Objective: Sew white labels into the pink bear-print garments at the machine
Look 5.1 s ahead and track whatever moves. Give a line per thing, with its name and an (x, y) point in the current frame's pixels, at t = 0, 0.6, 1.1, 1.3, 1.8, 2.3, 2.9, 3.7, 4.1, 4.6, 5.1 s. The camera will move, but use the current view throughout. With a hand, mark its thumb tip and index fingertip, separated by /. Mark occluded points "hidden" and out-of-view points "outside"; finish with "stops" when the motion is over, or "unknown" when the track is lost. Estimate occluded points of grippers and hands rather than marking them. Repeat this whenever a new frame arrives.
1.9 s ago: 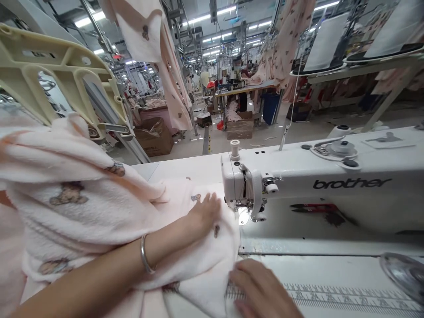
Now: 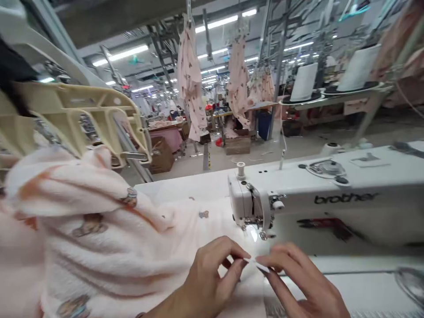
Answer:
pink bear-print garment: (119, 243) (119, 243) (119, 243) (133, 243) (136, 242) (143, 251) (144, 250) (140, 252) (138, 249) (138, 248) (141, 246)
small white label: (256, 264) (253, 270) (242, 256) (245, 261) (242, 239) (251, 251) (251, 251) (251, 250) (252, 251) (251, 248) (248, 237)
left hand: (247, 266)/(248, 262) (254, 263)/(243, 268) (240, 250)/(234, 257) (237, 249)/(236, 255) (237, 235)/(237, 239) (248, 247)/(245, 253) (245, 247)/(244, 253) (243, 249)/(244, 251) (246, 284)/(253, 260) (246, 280)/(254, 259) (241, 265)/(249, 247)

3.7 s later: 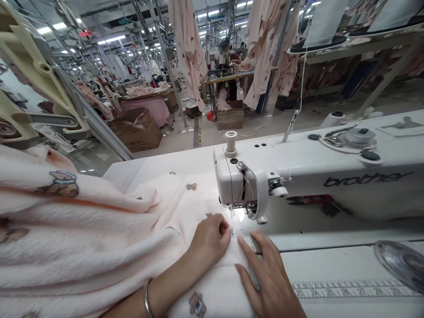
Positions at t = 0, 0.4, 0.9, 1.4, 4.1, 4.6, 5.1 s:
pink bear-print garment: (109, 243) (105, 240) (108, 237) (113, 233) (126, 203) stops
pink bear-print garment: hidden hidden hidden hidden outside (103, 228) (99, 247)
small white label: (234, 231) (236, 233) (235, 230) (232, 219) hidden hidden hidden
left hand: (226, 230)/(227, 231) (227, 267)/(236, 242) (227, 262)/(237, 240) (223, 247)/(232, 228) unknown
right hand: (243, 265)/(241, 241) (243, 266)/(241, 242) (242, 267)/(244, 238) (233, 248)/(235, 227) unknown

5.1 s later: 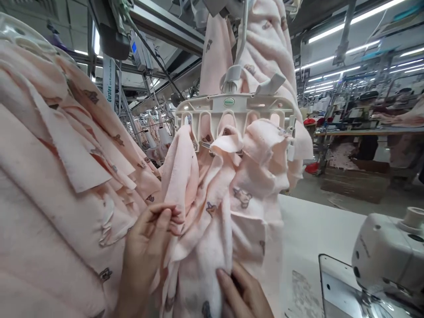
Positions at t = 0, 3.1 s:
pink bear-print garment: (215, 221) (219, 208)
left hand: (181, 222)/(185, 219) (329, 310)/(338, 293)
right hand: (218, 269)/(209, 275) outside

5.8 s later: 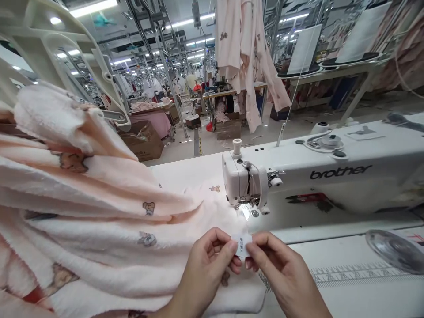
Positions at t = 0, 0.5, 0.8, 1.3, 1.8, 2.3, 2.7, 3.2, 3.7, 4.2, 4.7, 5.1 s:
pink bear-print garment: (113, 225) (113, 225) (124, 221) (133, 218) (138, 223) (140, 223) (140, 223) (140, 217) (141, 216) (138, 213) stops
small white label: (242, 246) (242, 253) (239, 227) (241, 224) (242, 226) (242, 227) (242, 227) (243, 227) (243, 227) (236, 215) (237, 214) (237, 211)
left hand: (238, 241)/(232, 250) (237, 243)/(233, 251) (229, 223)/(232, 226) (236, 219)/(235, 223) (237, 224)/(237, 229) (237, 224)/(237, 228) (237, 224)/(237, 228) (240, 246)/(245, 231) (239, 257)/(246, 234) (232, 246)/(237, 222) (233, 243)/(236, 222) (232, 236)/(233, 215)
right hand: (250, 245)/(249, 258) (258, 256)/(257, 263) (257, 263)/(248, 250) (253, 245)/(255, 240) (254, 249)/(250, 231) (254, 249)/(251, 231) (254, 248)/(249, 230) (255, 246)/(250, 230) (255, 247)/(248, 230) (246, 232)/(239, 219) stops

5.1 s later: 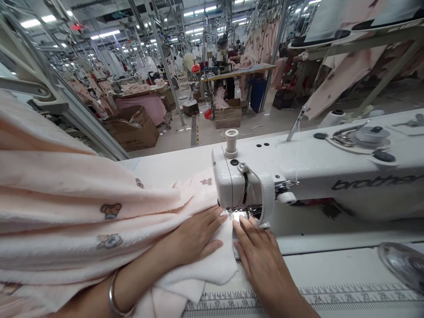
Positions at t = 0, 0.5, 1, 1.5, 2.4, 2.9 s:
pink bear-print garment: (103, 221) (95, 222) (92, 234) (98, 231) (96, 234) (98, 228)
small white label: (230, 215) (229, 217) (231, 232) (231, 227) (229, 219) (230, 219)
left hand: (221, 244)/(225, 219) (222, 244)/(227, 217) (220, 271)/(229, 240) (224, 267)/(230, 233) (226, 255)/(231, 226) (225, 254)/(232, 226)
right hand: (239, 239)/(233, 222) (232, 247)/(231, 225) (244, 268)/(243, 243) (237, 254)/(234, 233) (239, 242)/(233, 224) (239, 244)/(235, 226)

